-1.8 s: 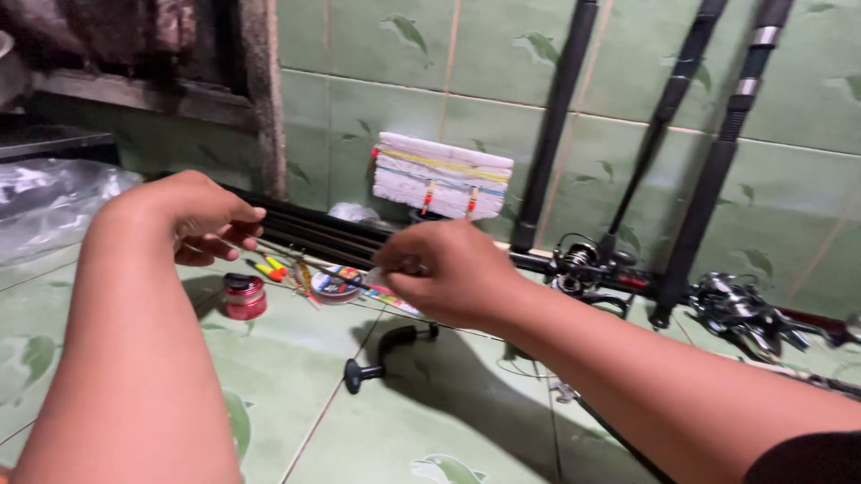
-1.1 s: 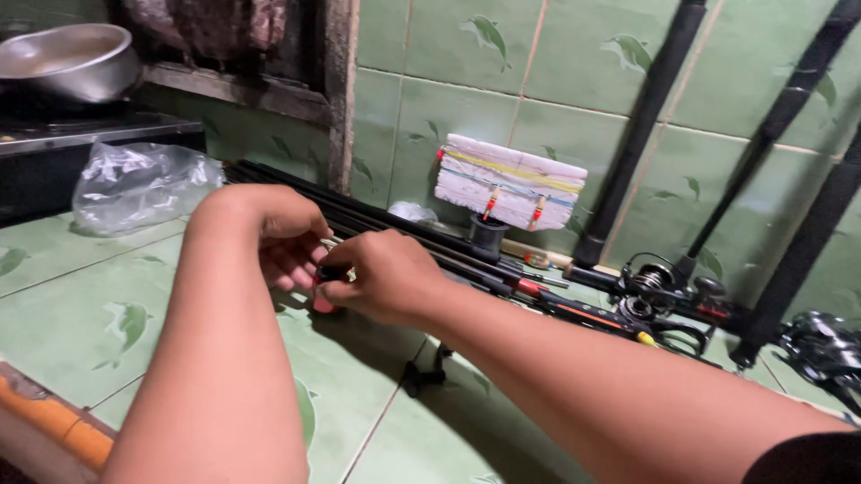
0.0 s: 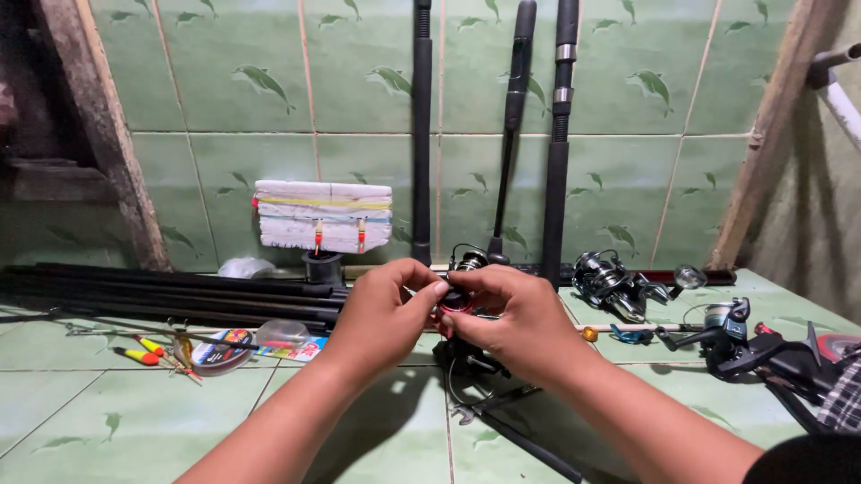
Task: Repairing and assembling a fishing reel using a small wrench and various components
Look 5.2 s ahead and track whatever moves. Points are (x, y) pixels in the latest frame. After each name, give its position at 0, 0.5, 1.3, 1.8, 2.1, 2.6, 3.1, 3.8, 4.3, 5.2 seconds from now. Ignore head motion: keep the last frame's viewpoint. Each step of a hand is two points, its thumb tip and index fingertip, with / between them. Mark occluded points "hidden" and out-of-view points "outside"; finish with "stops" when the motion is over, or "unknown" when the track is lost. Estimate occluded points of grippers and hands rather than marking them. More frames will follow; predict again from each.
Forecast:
red reel spool: (449, 315) (489, 294) (480, 300) (482, 295) (464, 314) (449, 356) stops
black spinning reel body: (468, 360) (468, 360) (468, 360) (468, 360) (468, 360) (468, 360) (468, 360) (468, 360) (515, 347) (486, 296)
black drag knob: (453, 296) (419, 290) hidden hidden hidden hidden hidden hidden hidden hidden
small reel washer: hidden (491, 285) hidden hidden hidden (458, 304) hidden hidden (513, 294) (506, 302)
left hand: (436, 291)/(442, 290) (418, 279)/(416, 287) (432, 289)/(471, 312) (420, 292)/(461, 311) (409, 295)/(423, 287) (453, 289)/(439, 237) (491, 297)/(473, 240) (480, 315)/(489, 246) (490, 384)/(518, 321) (487, 327)/(490, 289)
right hand: (449, 321)/(445, 277) (477, 302)/(492, 253) (466, 320)/(452, 268) (479, 306)/(469, 267) (462, 323)/(464, 304) (467, 320)/(457, 303) (475, 330)/(476, 321) (491, 337)/(488, 324) (526, 305)/(527, 295) (520, 315)/(517, 300)

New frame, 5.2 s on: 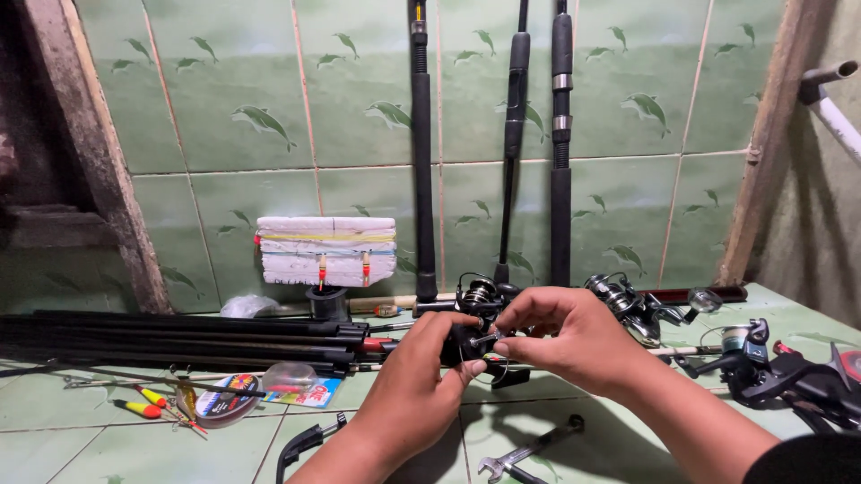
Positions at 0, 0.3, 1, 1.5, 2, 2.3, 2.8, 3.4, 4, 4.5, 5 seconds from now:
red reel spool: (432, 412) (432, 412) (432, 412) (432, 412) (432, 412) (467, 393) (489, 316) (476, 325) (462, 343) (445, 334) (430, 322)
black spinning reel body: (465, 346) (466, 345) (461, 345) (460, 336) (378, 306) (393, 322) (431, 341) (438, 345) (432, 346) (415, 340) (403, 332)
left hand: (472, 367)/(473, 328) (474, 366)/(474, 328) (473, 366)/(471, 323) (486, 347)/(476, 313) (381, 264)/(368, 280) (380, 273)/(395, 304) (430, 290)/(427, 322) (444, 300)/(436, 325) (421, 302)/(435, 327) (401, 299)/(414, 323) (384, 295)/(398, 317)
right hand: (504, 351)/(500, 336) (508, 350)/(502, 335) (504, 347)/(509, 341) (493, 343)/(495, 330) (448, 411)/(425, 370) (465, 398)/(448, 371) (506, 302)/(493, 286) (487, 318)/(486, 294) (499, 290)/(492, 372) (501, 291)/(466, 310) (477, 322)/(486, 388)

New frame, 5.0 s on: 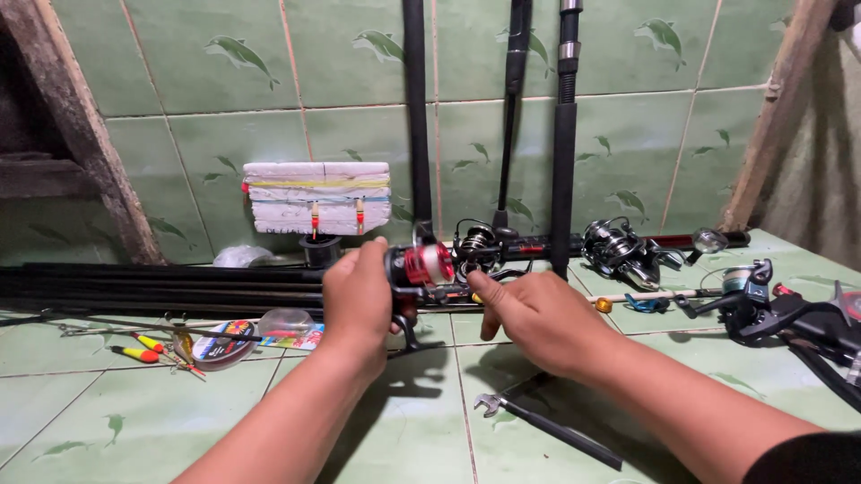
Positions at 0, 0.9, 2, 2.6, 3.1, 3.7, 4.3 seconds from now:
red reel spool: (428, 265) (381, 250) (448, 280) (458, 280) (460, 281) (461, 282) (464, 289)
black spinning reel body: (398, 276) (355, 268) (418, 294) (431, 309) stops
black drag knob: (397, 321) (397, 321) (503, 278) (482, 270) (482, 273) (482, 276) (486, 285)
left hand: (379, 243)/(395, 266) (334, 239)/(353, 253) (409, 243)/(420, 285) (457, 268)/(440, 283) (458, 269)/(442, 282) (458, 271)/(442, 283) (462, 277)/(443, 278)
right hand: (478, 269)/(487, 337) (446, 356)/(421, 333) (487, 294)/(497, 278) (488, 273)/(491, 250) (487, 270)/(489, 254) (485, 270)/(487, 261) (488, 275)/(484, 270)

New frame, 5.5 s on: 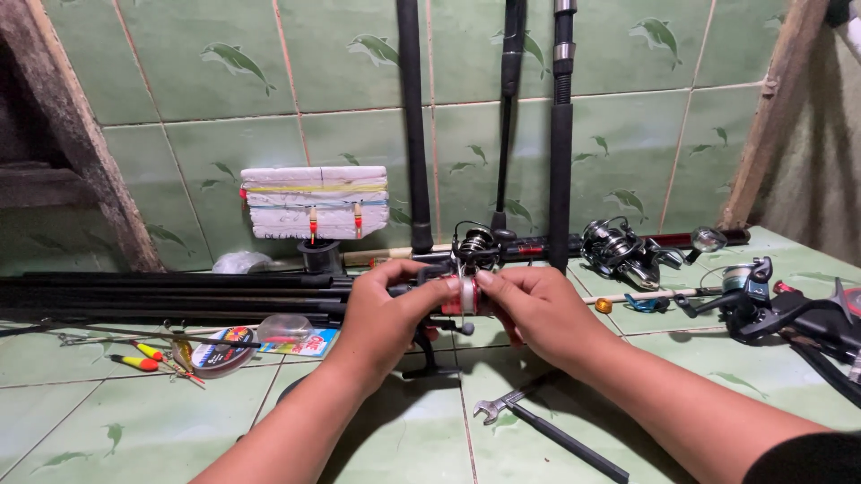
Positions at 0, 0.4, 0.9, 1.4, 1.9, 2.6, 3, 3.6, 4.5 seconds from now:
red reel spool: (461, 294) (456, 283) (461, 286) (461, 291) (467, 295) (478, 300) (455, 285) (468, 293) (461, 286)
black spinning reel body: (425, 317) (425, 306) (427, 310) (429, 313) (424, 288) (431, 297) (427, 307) (430, 291) (429, 296)
left hand: (455, 279)/(438, 274) (447, 270)/(433, 277) (450, 272)/(436, 276) (448, 275)/(437, 282) (465, 285)/(442, 271) (478, 306)/(453, 271) (446, 263)/(434, 276) (465, 272)/(441, 272) (442, 271)/(435, 273)
right hand: (486, 274)/(495, 317) (479, 283)/(475, 268) (489, 271)/(482, 293) (484, 275)/(474, 274) (490, 278)/(493, 315) (491, 289)/(494, 313) (488, 289)/(466, 271) (497, 277)/(478, 287) (489, 297)/(472, 282)

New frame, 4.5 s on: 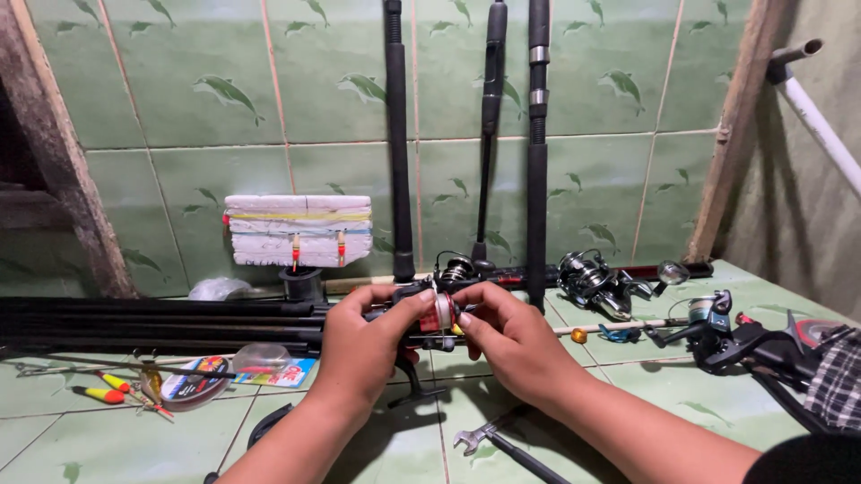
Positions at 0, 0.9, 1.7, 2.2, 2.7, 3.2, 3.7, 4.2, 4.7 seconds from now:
black spinning reel body: (408, 323) (410, 318) (403, 332) (411, 313) (405, 315) (405, 339) (406, 320) (408, 344) (404, 341)
left hand: (421, 298)/(414, 300) (424, 301)/(419, 301) (413, 299)/(411, 307) (433, 308)/(420, 297) (428, 310)/(420, 303) (420, 305)/(411, 309) (438, 326)/(420, 300) (422, 307)/(419, 312) (413, 300)/(417, 312)
right hand: (466, 324)/(450, 309) (471, 324)/(457, 303) (460, 330)/(449, 301) (476, 311)/(458, 308) (466, 324)/(471, 349) (467, 327)/(450, 307) (473, 320)/(478, 349) (467, 321)/(455, 319) (468, 326)/(461, 330)

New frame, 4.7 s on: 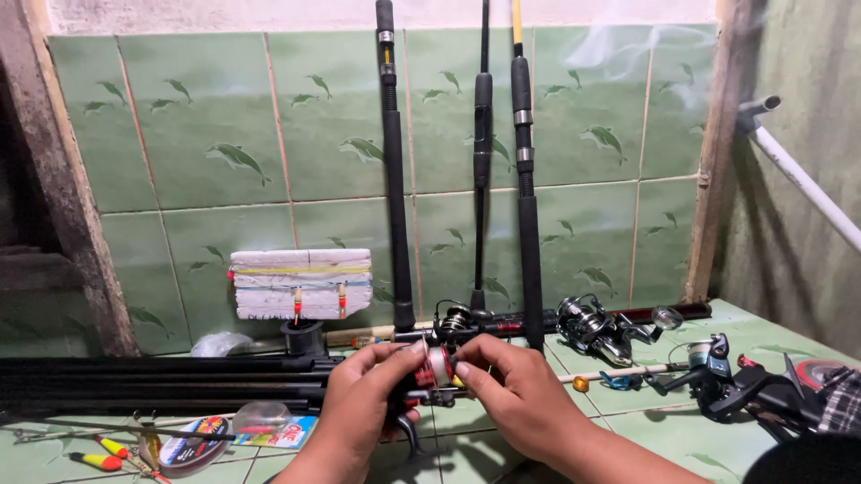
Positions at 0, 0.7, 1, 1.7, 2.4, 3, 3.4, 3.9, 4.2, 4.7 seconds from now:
black spinning reel body: (402, 390) (407, 389) (404, 366) (408, 393) (407, 371) (416, 370) (409, 374) (399, 386) (402, 364) (408, 370)
left hand: (410, 348)/(414, 360) (417, 354)/(413, 355) (424, 365)/(414, 347) (414, 350)/(422, 365) (436, 394)/(428, 343) (441, 384)/(432, 351) (440, 406)/(429, 354) (412, 348)/(424, 362) (433, 379)/(420, 346) (441, 400)/(425, 353)
right hand: (464, 373)/(457, 377) (467, 376)/(454, 363) (469, 369)/(467, 382) (474, 370)/(457, 343) (473, 358)/(478, 388) (474, 354)/(475, 380) (472, 359)/(477, 387) (462, 364)/(453, 343) (471, 357)/(464, 365) (473, 357)/(466, 367)

